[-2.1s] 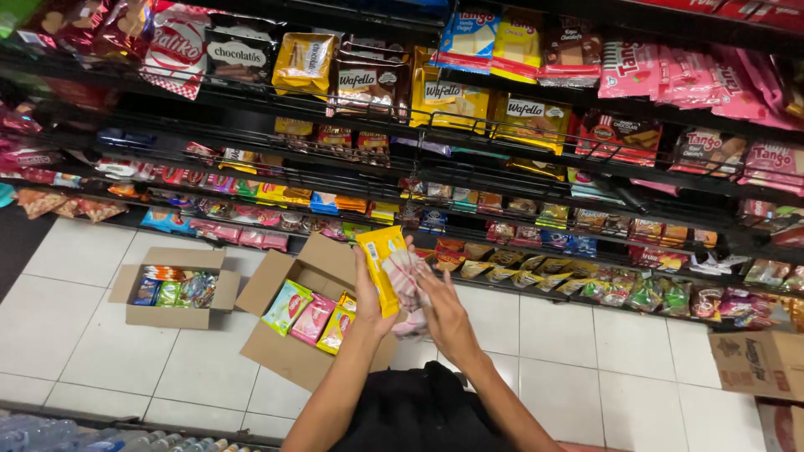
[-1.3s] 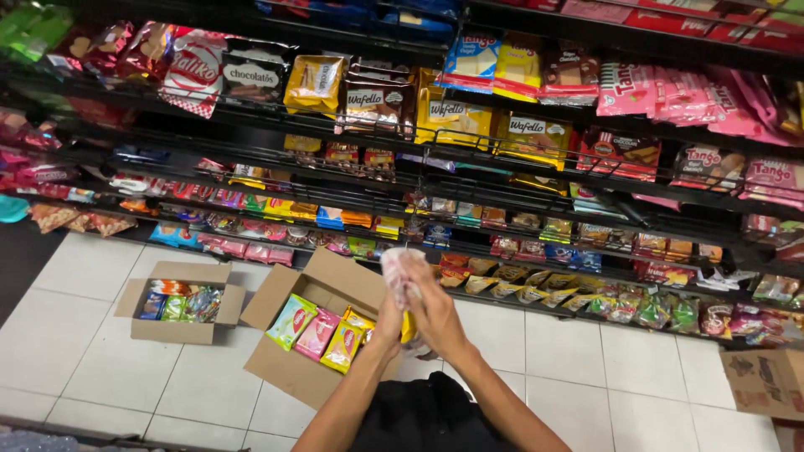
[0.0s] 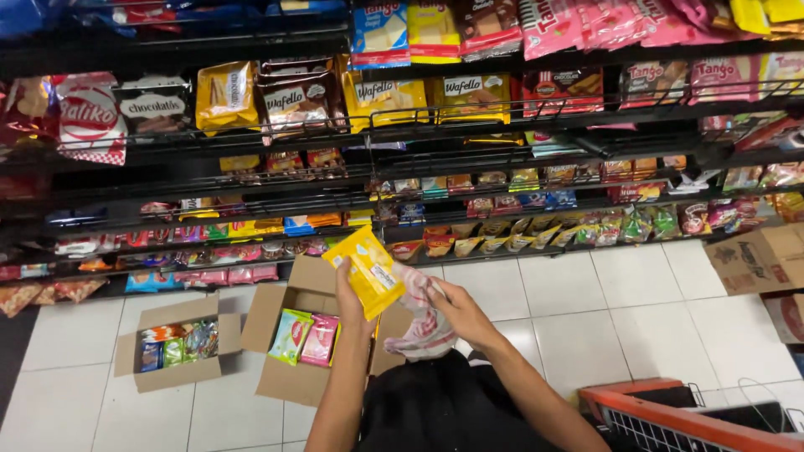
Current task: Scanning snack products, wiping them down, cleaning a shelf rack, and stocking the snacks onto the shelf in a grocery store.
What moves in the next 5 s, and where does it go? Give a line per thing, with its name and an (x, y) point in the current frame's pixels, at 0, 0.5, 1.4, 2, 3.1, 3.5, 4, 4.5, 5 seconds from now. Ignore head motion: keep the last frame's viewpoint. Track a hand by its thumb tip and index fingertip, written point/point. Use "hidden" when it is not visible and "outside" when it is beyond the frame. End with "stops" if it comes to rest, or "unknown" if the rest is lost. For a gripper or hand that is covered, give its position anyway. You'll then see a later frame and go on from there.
yellow Wafello wafer pack: (366, 270) (432, 263) (462, 245) (459, 257) (450, 260) (446, 265) (445, 265) (424, 262) (416, 236)
red and white checked cloth: (421, 316) (307, 315) (416, 329) (395, 312) (392, 318) (388, 324) (387, 328) (392, 347) (386, 342)
black handheld barcode scanner: (572, 142) (572, 142) (567, 135) (536, 270) (515, 272) (512, 275) (518, 260) (548, 138) (542, 129)
left hand: (345, 261)/(362, 248) (418, 243)/(446, 244) (441, 226)/(475, 223) (446, 230)/(483, 247) (427, 278)/(444, 236) (430, 245)/(455, 249) (433, 242)/(465, 250) (396, 247)/(435, 241) (403, 241)/(403, 228)
right hand: (427, 289)/(411, 283) (316, 323)/(307, 277) (575, 157)/(591, 115) (525, 288)/(526, 289) (508, 296)/(508, 278) (507, 298)/(506, 277) (511, 285)/(520, 265) (541, 160)/(560, 137) (538, 139)/(556, 125)

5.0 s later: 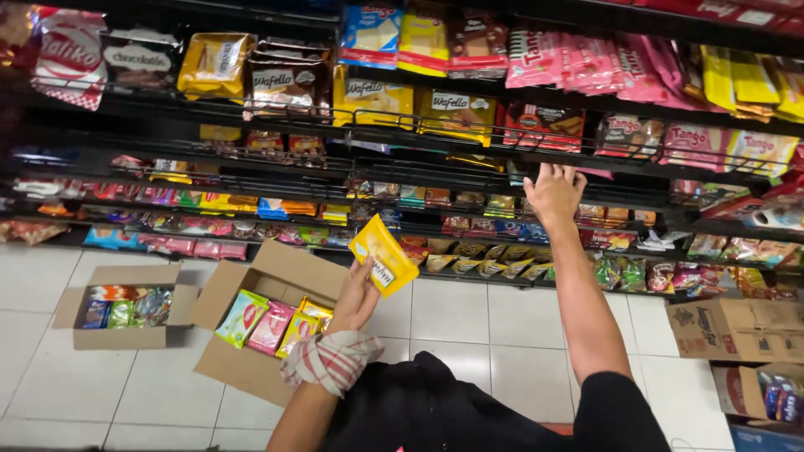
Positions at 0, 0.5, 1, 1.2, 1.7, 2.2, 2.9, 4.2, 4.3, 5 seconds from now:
yellow Wafello wafer pack: (383, 255) (413, 234) (438, 252) (464, 192) (465, 116) (433, 113) (415, 99) (411, 94) (410, 93) (401, 96)
red and white checked cloth: (332, 359) (343, 335) (328, 314) (346, 302) (360, 266) (368, 260) (365, 260) (329, 235) (329, 232) (322, 335)
black handheld barcode scanner: (525, 172) (557, 189) (557, 189) (557, 189) (557, 189) (557, 189) (557, 189) hidden hidden hidden
left hand: (369, 258)/(373, 245) (401, 237)/(401, 217) (423, 236)/(432, 228) (397, 191)/(413, 177) (385, 143)/(405, 129) (362, 132)/(403, 121) (357, 136)/(397, 123) (368, 103)/(384, 103) (366, 99)/(385, 108) (322, 207)/(350, 193)
right hand: (522, 181)/(541, 171) (442, 225)/(440, 209) (451, 244)/(454, 224) (486, 190)/(493, 171) (492, 125)/(509, 108) (460, 121)/(473, 109) (442, 98)/(454, 83) (418, 116)/(443, 66) (420, 114)/(444, 64) (413, 107)/(426, 78)

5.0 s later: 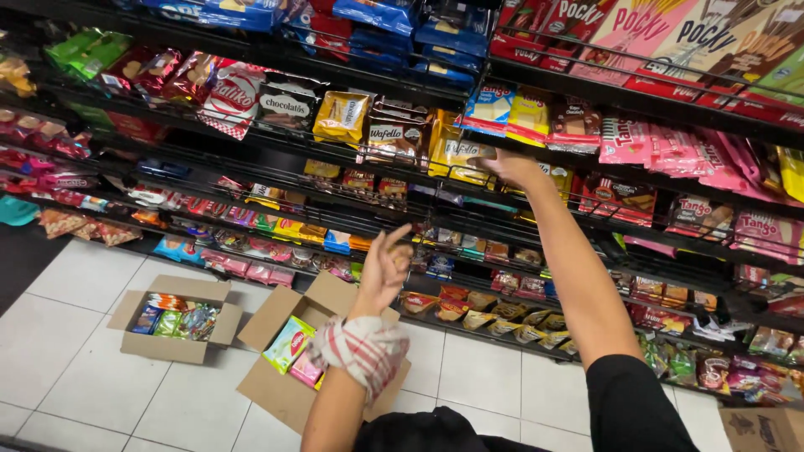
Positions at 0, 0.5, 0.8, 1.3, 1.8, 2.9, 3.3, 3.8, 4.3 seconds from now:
red and white checked cloth: (359, 352) (348, 399) (335, 416) (304, 437) (451, 388) (333, 385) (285, 433) outside (157, 436)
large open cardboard box of wafer packs: (308, 349) (308, 349) (308, 349) (308, 349) (308, 349) (265, 376) (233, 434) outside outside
left hand: (382, 233)/(408, 226) (363, 289)/(385, 282) (345, 305)/(367, 296) (320, 343)/(337, 338) (342, 407)/(342, 412) outside outside outside outside
right hand: (471, 164)/(485, 142) (465, 168)/(485, 133) (478, 158)/(500, 150) outside/(329, 388) (480, 397)/(477, 392) (310, 376)/(320, 371) (262, 422)/(274, 417) outside outside

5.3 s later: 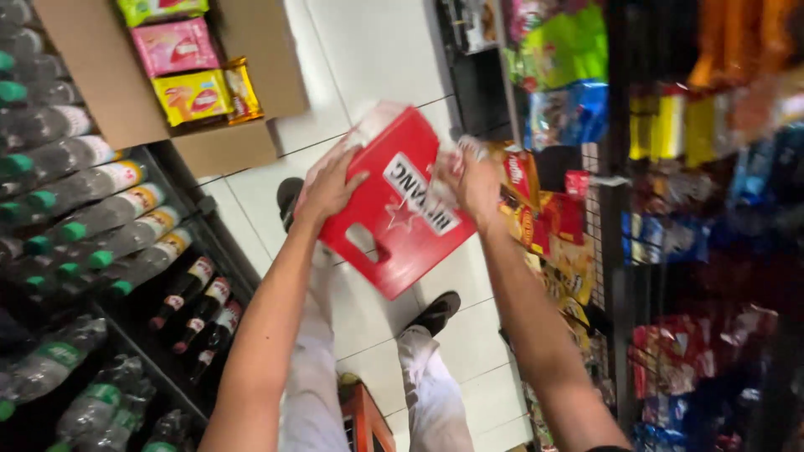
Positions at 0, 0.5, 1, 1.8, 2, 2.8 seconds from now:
red and white checked cloth: (460, 169) (433, 313) (402, 319) (449, 349) (446, 346) (463, 378)
black handheld barcode scanner: hidden hidden outside outside outside (541, 246)
red Bintang carton: (393, 201) (377, 310) hidden hidden hidden hidden
left hand: (366, 176)/(357, 147) (361, 292)/(361, 286) (424, 273)/(428, 261) outside outside (533, 389)/(540, 419)
right hand: (441, 171)/(459, 157) (423, 315)/(430, 304) (399, 317)/(396, 313) (459, 351)/(465, 339) (460, 348)/(465, 339) (471, 384)/(498, 382)

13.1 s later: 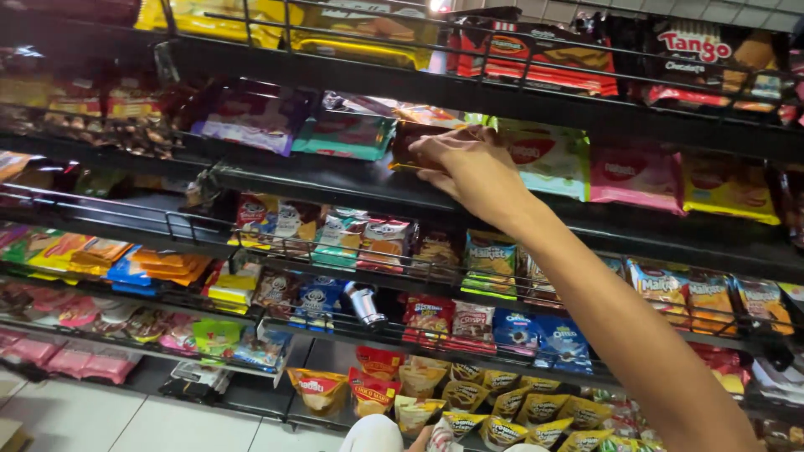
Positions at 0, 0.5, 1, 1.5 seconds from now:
brown and gold wafer pack: (433, 144) (452, 158) stops
teal wafer pack: (344, 134) (334, 129) (348, 144) (359, 156)
right hand: (419, 178)/(413, 150) (345, 149)/(339, 139) (370, 166)/(353, 153) (407, 398)/(396, 340)

